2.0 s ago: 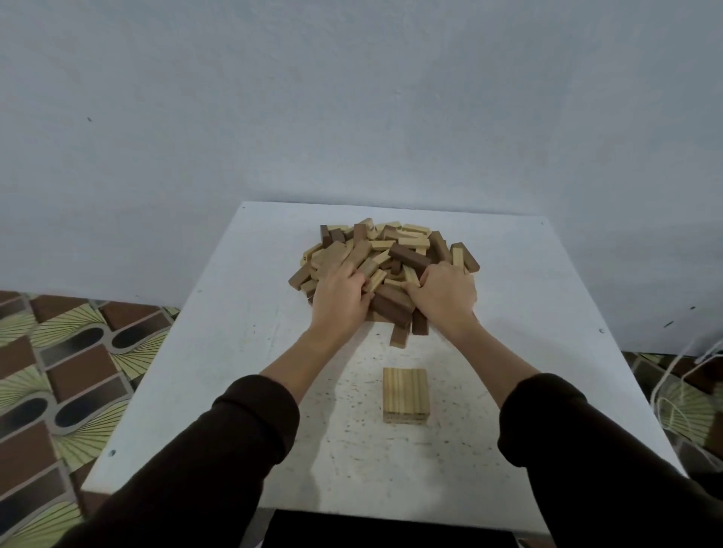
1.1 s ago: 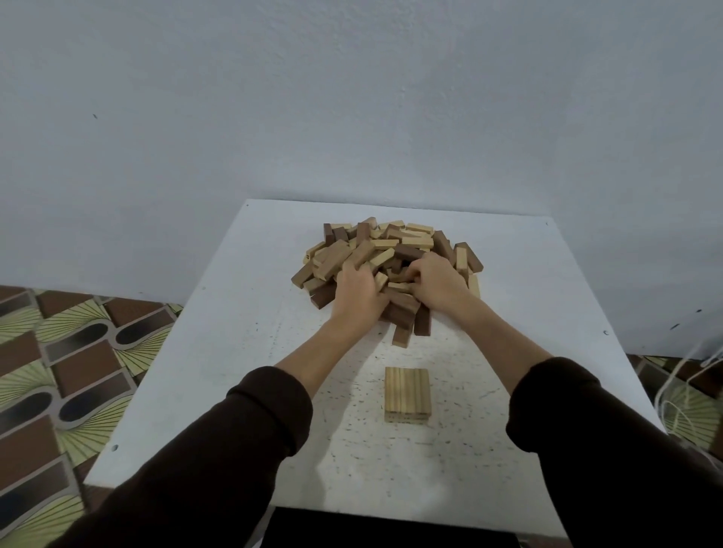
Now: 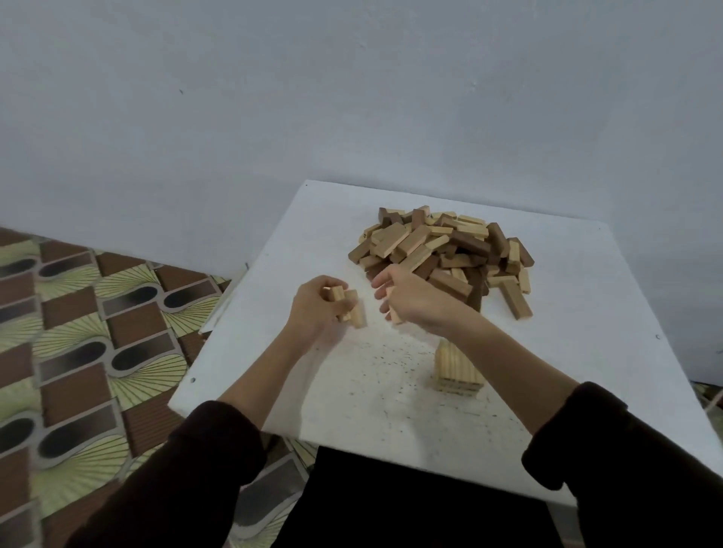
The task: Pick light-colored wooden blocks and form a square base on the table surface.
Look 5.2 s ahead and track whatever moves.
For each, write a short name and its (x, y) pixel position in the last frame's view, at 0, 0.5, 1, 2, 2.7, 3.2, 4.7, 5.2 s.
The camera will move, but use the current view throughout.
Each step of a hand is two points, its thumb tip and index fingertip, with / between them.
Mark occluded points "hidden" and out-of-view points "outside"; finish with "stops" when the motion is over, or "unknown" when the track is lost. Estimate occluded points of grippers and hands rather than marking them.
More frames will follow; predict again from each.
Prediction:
set of three light wooden blocks: (351, 306) (345, 326) (349, 316) (352, 322) (352, 321) (354, 322) (466, 354) (464, 355)
left hand: (355, 298)/(348, 290) (347, 318)/(325, 291) (366, 335)/(338, 288) (350, 335)/(340, 285) (351, 336)/(340, 286) (351, 336)/(340, 286) (468, 377)/(469, 308) (462, 377)/(462, 310)
right hand: (391, 297)/(374, 286) (366, 312)/(366, 310) (378, 321)/(367, 307) (364, 338)/(376, 298) (363, 336)/(374, 303) (363, 335)/(376, 300) (472, 376)/(470, 319) (468, 378)/(466, 322)

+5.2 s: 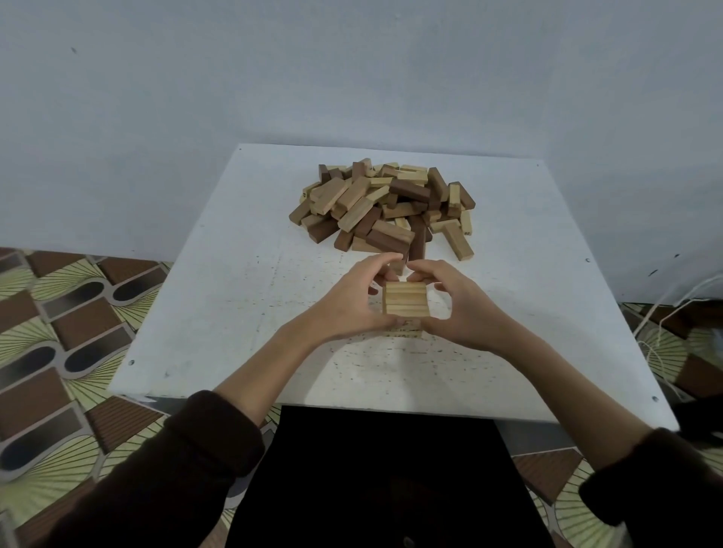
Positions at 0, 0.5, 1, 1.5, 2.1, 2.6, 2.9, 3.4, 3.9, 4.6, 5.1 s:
left hand: (405, 319)/(400, 255) (410, 323)/(404, 257) (415, 330)/(381, 253) (410, 334)/(375, 267) (411, 334)/(378, 267) (414, 335)/(378, 261) (403, 327)/(384, 254) (405, 324)/(386, 256) (414, 329)/(378, 256) (406, 347)/(378, 267) (406, 347)/(380, 267)
right hand: (411, 319)/(405, 266) (399, 325)/(399, 265) (398, 329)/(419, 258) (390, 325)/(425, 271) (389, 324)/(422, 271) (400, 334)/(427, 261) (401, 329)/(415, 257) (401, 324)/(410, 260) (399, 331)/(421, 256) (403, 320)/(421, 270) (409, 319)/(422, 271)

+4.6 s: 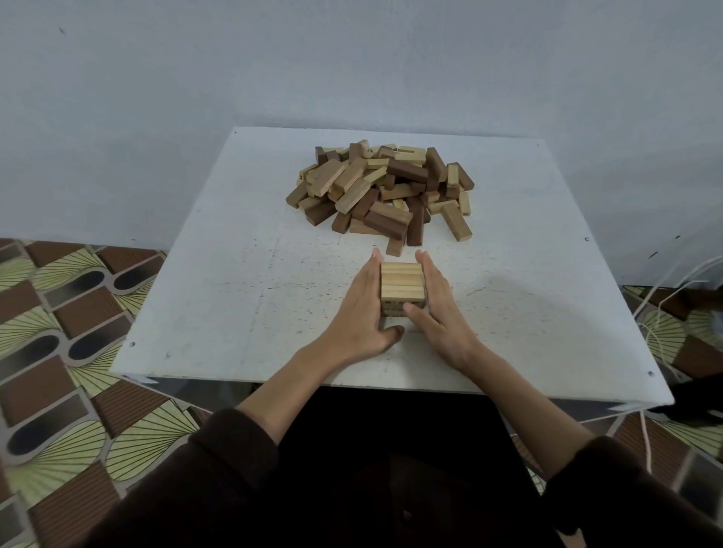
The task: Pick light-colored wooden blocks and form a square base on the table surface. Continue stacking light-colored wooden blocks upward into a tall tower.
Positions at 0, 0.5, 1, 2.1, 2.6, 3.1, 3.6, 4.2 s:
left hand: (404, 327)/(375, 248) (404, 326)/(377, 247) (404, 327)/(375, 247) (404, 321)/(374, 257) (404, 322)/(374, 258) (355, 231)/(365, 213) (367, 161)/(367, 146) (372, 159)/(374, 161)
right hand: (400, 299)/(419, 249) (407, 298)/(419, 251) (404, 298)/(418, 251) (411, 305)/(421, 261) (411, 305)/(420, 261) (456, 212)/(454, 202) (449, 189)/(441, 170) (438, 142)/(427, 136)

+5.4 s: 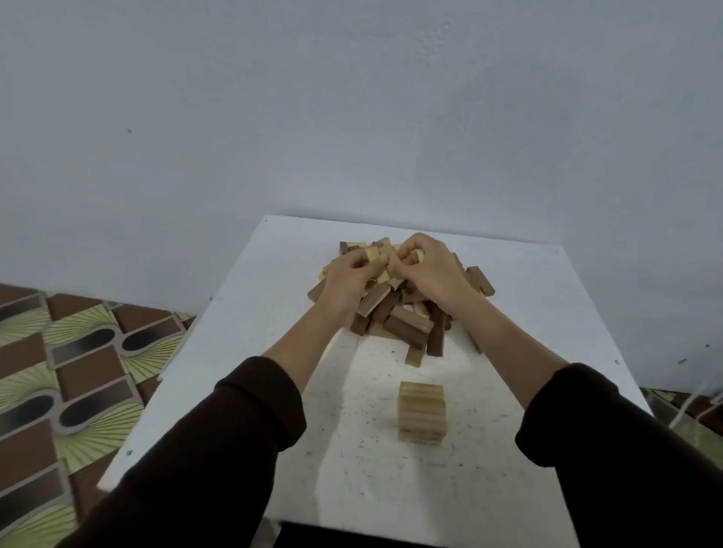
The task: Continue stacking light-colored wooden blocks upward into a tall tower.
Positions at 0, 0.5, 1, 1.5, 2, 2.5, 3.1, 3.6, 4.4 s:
set of three light wooden blocks: (382, 258) (303, 367) (309, 380) (307, 382) (306, 384) (306, 385) (389, 362) (422, 399) (423, 400)
left hand: (385, 258)/(390, 261) (304, 358)/(300, 348) (306, 374)/(289, 335) (308, 407)/(300, 341) (310, 406)/(301, 343) (306, 408)/(301, 343) (392, 383)/(384, 306) (425, 424)/(419, 345) (427, 433)/(416, 349)
right hand: (386, 258)/(397, 259) (331, 335)/(321, 333) (333, 355)/(329, 350) (313, 402)/(314, 348) (311, 403)/(311, 350) (310, 398)/(304, 344) (392, 380)/(386, 313) (417, 420)/(423, 352) (431, 426)/(433, 352)

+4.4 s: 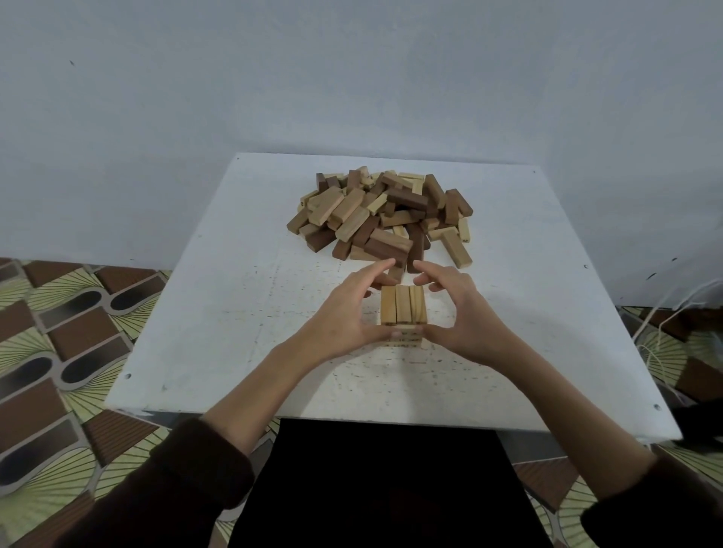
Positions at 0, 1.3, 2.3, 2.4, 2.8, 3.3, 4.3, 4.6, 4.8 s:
left hand: (407, 332)/(394, 259) (414, 335)/(382, 258) (406, 354)/(377, 276) (408, 355)/(378, 276) (406, 357)/(377, 275) (414, 335)/(385, 260) (370, 276)/(381, 292) (375, 282)/(422, 292) (377, 282)/(422, 286)
right hand: (412, 328)/(411, 261) (397, 332)/(411, 259) (389, 336)/(418, 276) (389, 336)/(419, 276) (390, 338)/(420, 277) (401, 334)/(416, 261) (417, 287)/(411, 268) (420, 282)/(388, 295) (420, 284)/(389, 300)

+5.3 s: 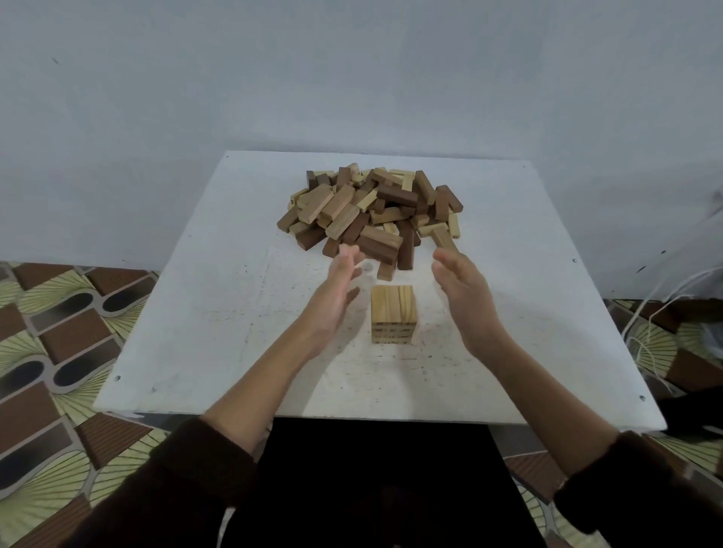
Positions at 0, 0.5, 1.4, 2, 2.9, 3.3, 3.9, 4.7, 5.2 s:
set of three light wooden blocks: hidden (434, 229) (446, 234) (419, 195) (289, 292) (281, 298) (287, 291) stops
left hand: (353, 248)/(368, 248) (386, 219)/(392, 223) (366, 199)/(366, 191) (372, 194)/(368, 201) (264, 282)/(261, 286) (268, 279)/(246, 283) (293, 307)/(283, 262) (288, 307)/(262, 258) (288, 309)/(264, 260)
right hand: (435, 262)/(431, 251) (450, 230)/(441, 226) (447, 238)/(459, 234) (413, 196)/(421, 197) (303, 292)/(308, 277) (288, 295)/(299, 279) (310, 304)/(306, 275) (302, 305)/(302, 268) (304, 303)/(303, 269)

